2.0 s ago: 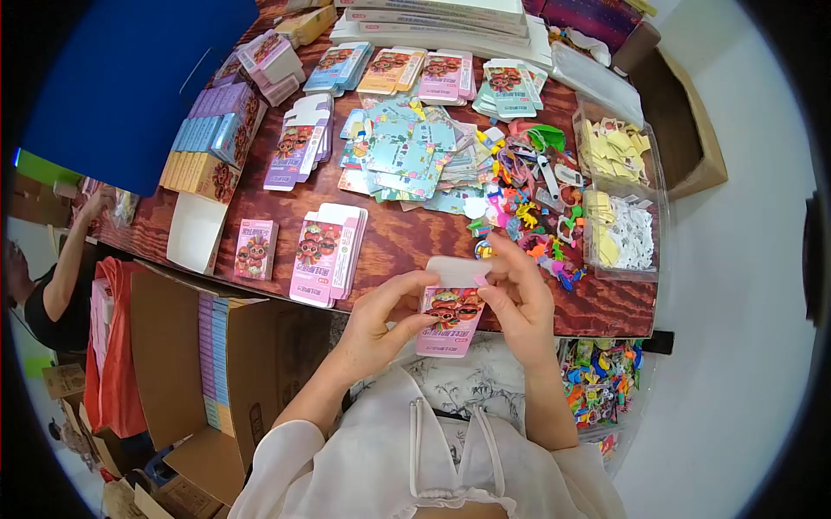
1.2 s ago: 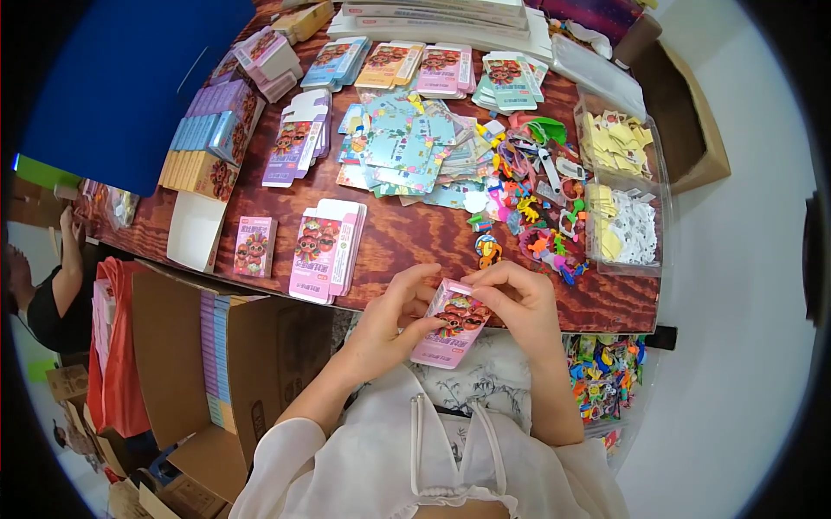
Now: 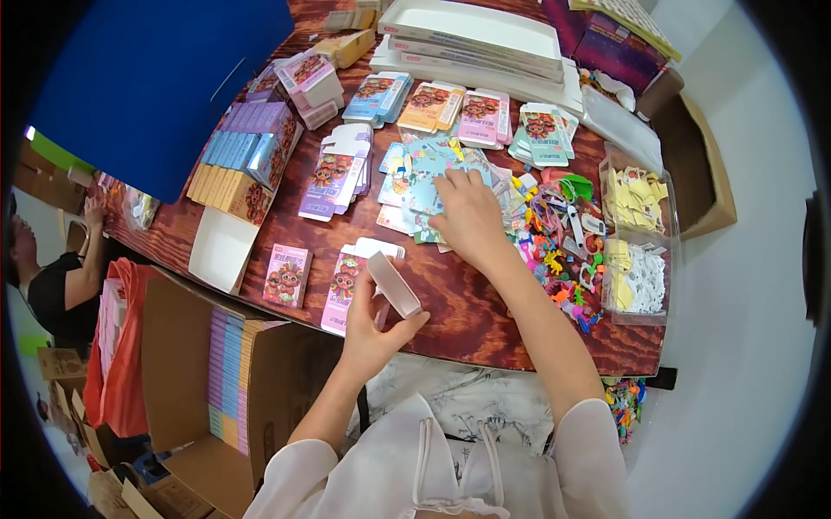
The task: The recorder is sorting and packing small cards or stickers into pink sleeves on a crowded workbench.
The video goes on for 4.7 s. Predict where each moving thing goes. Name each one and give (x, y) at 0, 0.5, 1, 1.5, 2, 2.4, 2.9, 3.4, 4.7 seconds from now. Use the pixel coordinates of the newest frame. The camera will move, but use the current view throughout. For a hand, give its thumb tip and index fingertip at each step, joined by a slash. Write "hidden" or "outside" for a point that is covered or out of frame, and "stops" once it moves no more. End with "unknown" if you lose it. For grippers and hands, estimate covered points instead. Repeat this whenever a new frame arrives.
pink printed carton: (393, 289) (431, 297) (444, 306) (444, 311) (444, 311) (439, 309) (438, 307) (441, 307) (451, 313)
pale blue picture card: (457, 189) (496, 198) (509, 301) hidden hidden hidden hidden hidden hidden
lavender plastic bracelet: hidden hidden hidden hidden (550, 222) (579, 222) (580, 280) (516, 285) (527, 279)
left hand: (423, 319)/(390, 260) (439, 331)/(414, 268) (435, 331)/(425, 283) (434, 334)/(435, 282) (442, 340)/(430, 286) (444, 341)/(426, 286) (442, 343)/(426, 284) (443, 345)/(427, 283) (440, 338)/(431, 290)
right hand: (436, 211)/(440, 186) (521, 200)/(514, 192) (532, 289)/(531, 286) (472, 315)/(473, 277) (550, 231)/(554, 229) (599, 221)/(595, 219) (583, 263)/(572, 250) (514, 279)/(510, 269) (528, 283)/(530, 272)

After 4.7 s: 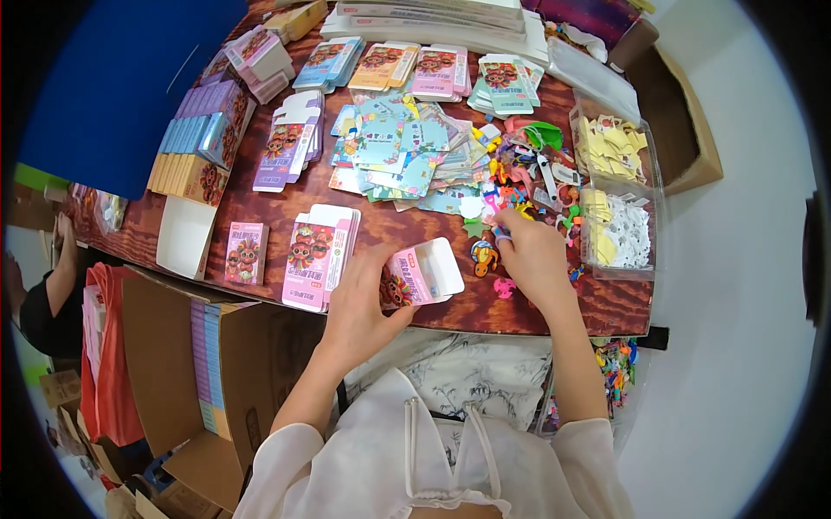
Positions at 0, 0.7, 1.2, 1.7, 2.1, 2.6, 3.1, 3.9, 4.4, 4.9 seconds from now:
pink printed carton: (418, 275) (420, 274) (428, 279) (422, 276) (438, 269) (449, 266) (473, 266) (463, 272) (461, 271) (455, 275)
lavender plastic bracelet: (500, 235) (463, 269) (456, 261) hidden hidden hidden hidden hidden hidden hidden
yellow-backed picture sticker: hidden hidden hidden hidden (615, 254) (629, 231) (644, 236) (650, 233) (654, 231) (656, 230)
left hand: (409, 303)/(394, 251) (418, 299)/(402, 247) (433, 308)/(411, 253) (435, 300)/(410, 250) (442, 305)/(419, 244) (451, 304)/(435, 242) (468, 305)/(463, 241) (458, 308)/(452, 246) (462, 311)/(447, 250) (452, 313)/(445, 249)
right hand: (501, 239)/(503, 227) (464, 265)/(464, 255) (458, 257)/(450, 238) (445, 274)/(433, 249) (600, 243)/(602, 235) (629, 237)/(624, 225) (634, 242)/(634, 237) (607, 234)/(615, 231) (641, 230)/(644, 224) (643, 229)/(647, 223)

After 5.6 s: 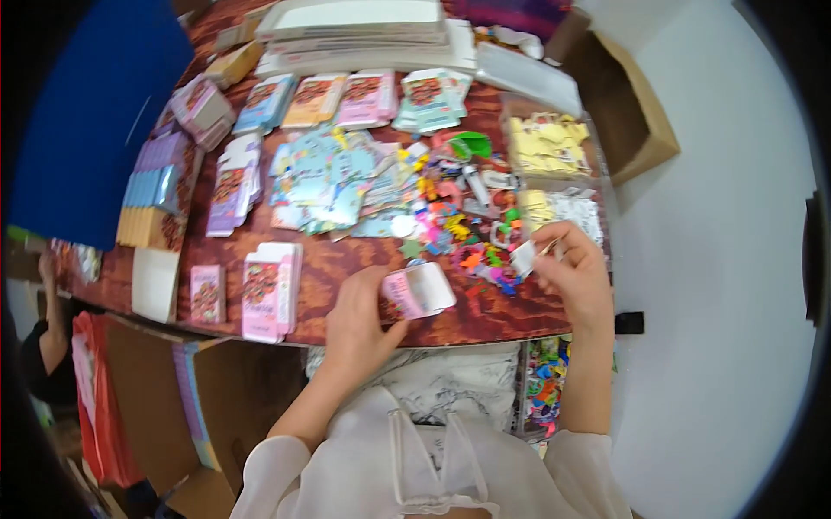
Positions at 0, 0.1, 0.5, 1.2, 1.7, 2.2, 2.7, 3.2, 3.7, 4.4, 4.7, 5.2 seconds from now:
pink printed carton: (414, 292) (414, 290) (393, 296) (381, 285) (395, 326) (392, 349) (397, 351) (403, 357) (396, 336) (398, 347) (396, 350) (401, 344)
yellow-backed picture sticker: (553, 248) (498, 272) (427, 285) hidden hidden hidden hidden hidden hidden hidden hidden hidden
small white sticker: (523, 258) (464, 281) hidden hidden hidden hidden hidden hidden hidden hidden hidden hidden
left hand: (400, 318)/(384, 270) (402, 317)/(384, 268) (391, 322)/(368, 272) (405, 318)/(361, 276) (397, 339)/(372, 287) (385, 357)/(371, 305) (390, 361)/(377, 308) (393, 366)/(386, 312) (387, 345)/(368, 294) (389, 353)/(386, 305) (390, 354)/(385, 303) (389, 344)/(390, 294)
right hand: (532, 262)/(534, 240) (474, 284)/(474, 258) (421, 292)/(415, 266) (416, 311)/(417, 293) (425, 314)/(422, 288) (415, 330)/(408, 320) (404, 342)/(404, 332) (412, 330)/(421, 323) (420, 319)/(416, 296) (414, 323)/(412, 312) (420, 325)/(413, 316) (423, 336)/(415, 312)

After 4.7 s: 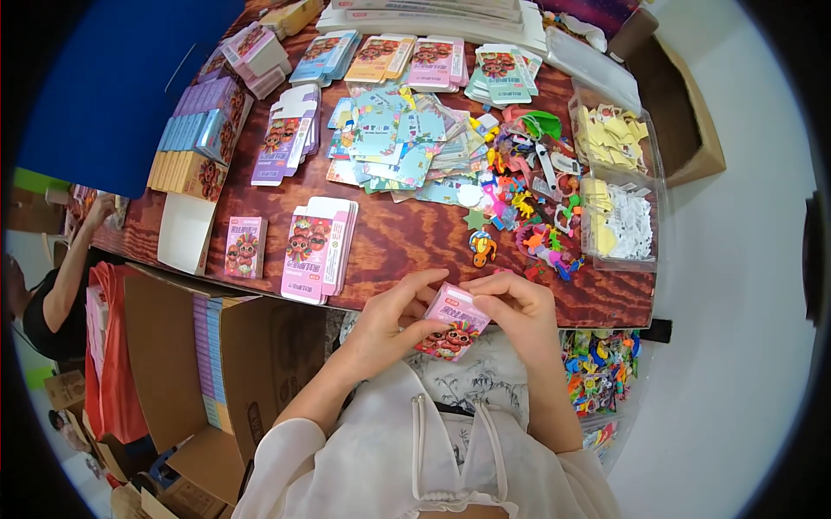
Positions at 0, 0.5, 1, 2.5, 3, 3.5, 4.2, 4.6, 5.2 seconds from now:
pink printed carton: (451, 323) (457, 317) (449, 313) (236, 247) stops
pink printed carton: (314, 249) (314, 249) (314, 249) (314, 249) (314, 249) (314, 249) (334, 238) (408, 299) (438, 326)
left hand: (440, 327)/(442, 273) (442, 316)/(450, 263) (445, 302)/(451, 264) unknown

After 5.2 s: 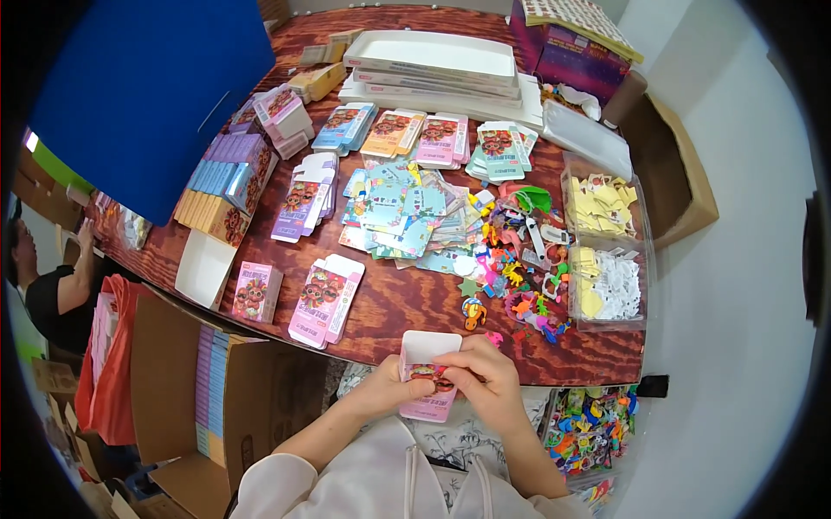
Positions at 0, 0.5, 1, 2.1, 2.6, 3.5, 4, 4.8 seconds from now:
pink printed carton: (430, 380) (453, 368) (444, 376) (431, 384) (404, 317) (385, 317) (391, 319) (393, 335)
blue card with yellow illustration: hidden hidden hidden hidden hidden hidden (439, 228) (448, 319)
left hand: (431, 390)/(442, 365) (432, 384)/(430, 330) (427, 388)/(422, 333) (419, 390)/(438, 340) (431, 341)/(398, 274) (391, 357)/(377, 305) (390, 358)/(378, 304) (393, 372)/(393, 317)
right hand: (445, 381)/(438, 356) (475, 355)/(485, 339) (473, 360)/(467, 347) (464, 372)/(454, 353) (431, 301)/(423, 291) (472, 248)/(470, 242) (460, 212)/(463, 202) (489, 335)/(486, 329)

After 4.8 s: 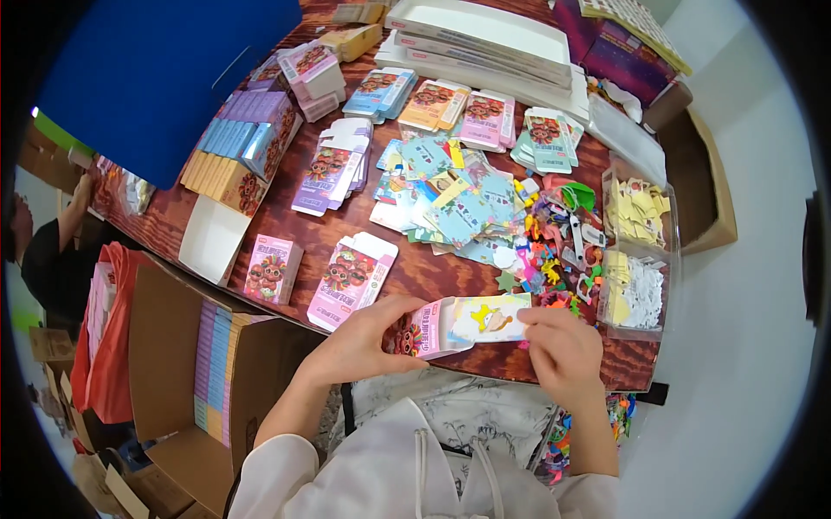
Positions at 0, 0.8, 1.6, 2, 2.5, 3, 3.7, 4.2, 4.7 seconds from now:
pink printed carton: (430, 330) (444, 339) (445, 317) (458, 316) (468, 307) (466, 328) (449, 336) (452, 352) (464, 333)
blue card with yellow illustration: (491, 318) (466, 334) hidden hidden hidden hidden hidden hidden hidden
pale green plastic bracelet: hidden hidden hidden hidden (547, 287) (499, 332) (504, 331) (498, 360) hidden
left hand: (423, 367)/(427, 307) (429, 375)/(438, 311) (438, 360)/(437, 295) (449, 357)/(450, 293) (458, 343)/(456, 285) (456, 366)/(451, 304) (439, 372)/(441, 304) (439, 389)/(451, 327) (456, 364)/(458, 303)
right hand: (530, 338)/(532, 333) (487, 371)/(468, 356) (509, 272)/(513, 257) (568, 195)/(572, 196) (569, 270)/(571, 273) (510, 331)/(514, 325) (514, 334)/(521, 333) (513, 355)/(518, 351) (499, 327)/(500, 311)

